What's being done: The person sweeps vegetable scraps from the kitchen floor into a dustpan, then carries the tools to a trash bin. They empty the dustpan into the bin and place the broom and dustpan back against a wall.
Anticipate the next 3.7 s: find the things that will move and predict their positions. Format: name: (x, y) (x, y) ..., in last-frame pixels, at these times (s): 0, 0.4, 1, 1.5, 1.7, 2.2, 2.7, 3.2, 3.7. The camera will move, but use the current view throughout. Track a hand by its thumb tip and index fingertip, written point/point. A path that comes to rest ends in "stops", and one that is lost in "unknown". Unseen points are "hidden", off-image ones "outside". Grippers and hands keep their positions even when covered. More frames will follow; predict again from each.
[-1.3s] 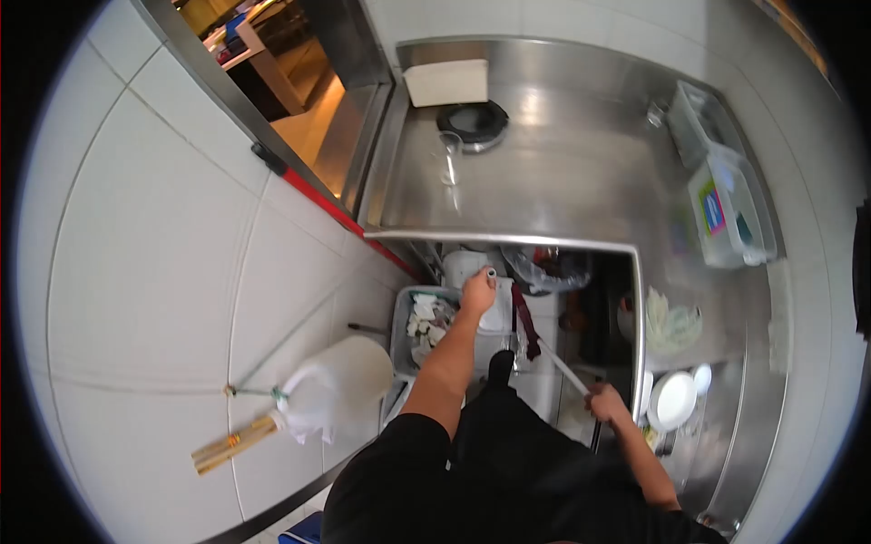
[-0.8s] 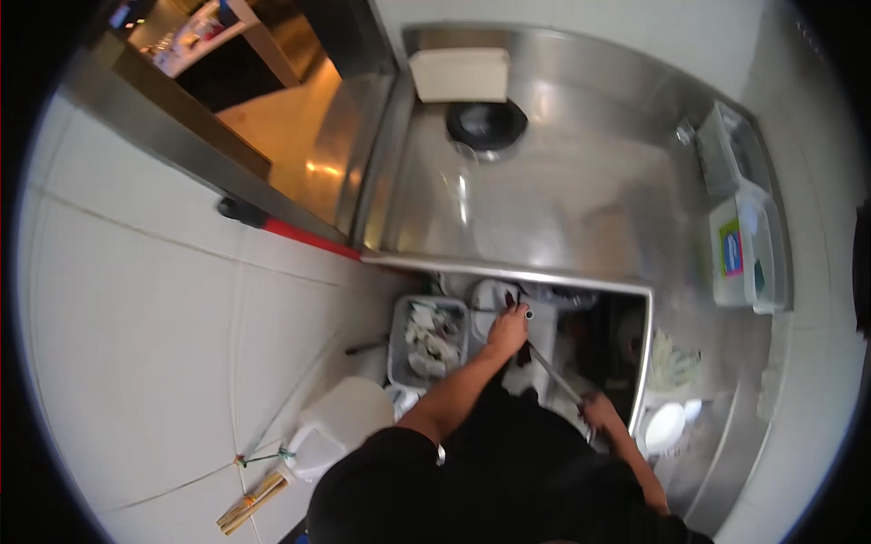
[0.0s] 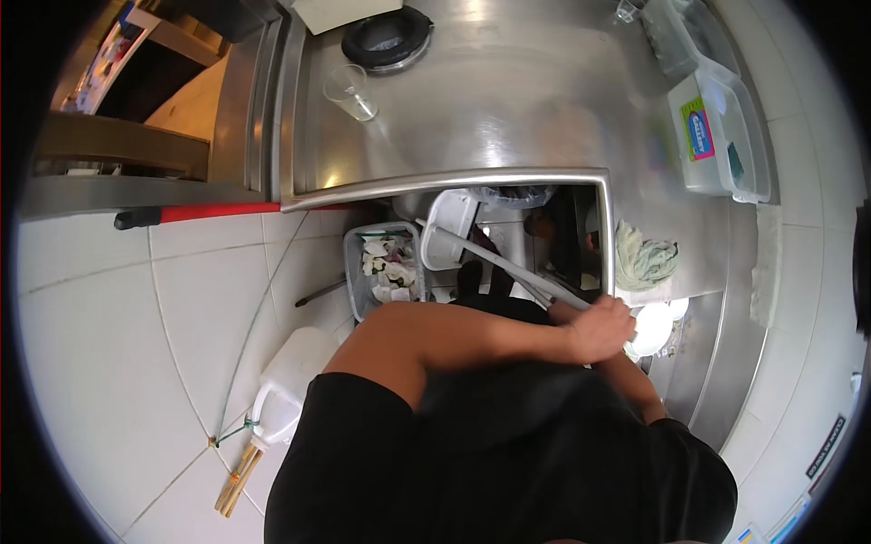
white long-handled dustpan: (448, 228) (437, 227) (443, 222) (428, 204) (413, 204) (391, 208) hidden hidden hidden
broom with dark red head and grey handle: (506, 267) (506, 270) (500, 250) (480, 240) (461, 224) (430, 205) hidden hidden hidden
left hand: (619, 335)/(616, 328) (674, 321)/(672, 313) (600, 249)/(598, 244) (427, 211)/(427, 202) (395, 203)/(391, 204) (368, 194)/(362, 189) (425, 378)/(417, 374) (457, 406)/(458, 405) (485, 475)/(487, 470)
right hand: (562, 319)/(558, 318) (562, 315)/(559, 313) (555, 302)/(552, 298) (532, 283)/(530, 278) (506, 265)/(504, 260) (455, 222)/(453, 224) (422, 240)/(430, 241) (459, 277)/(468, 269) (433, 416)/(434, 405)

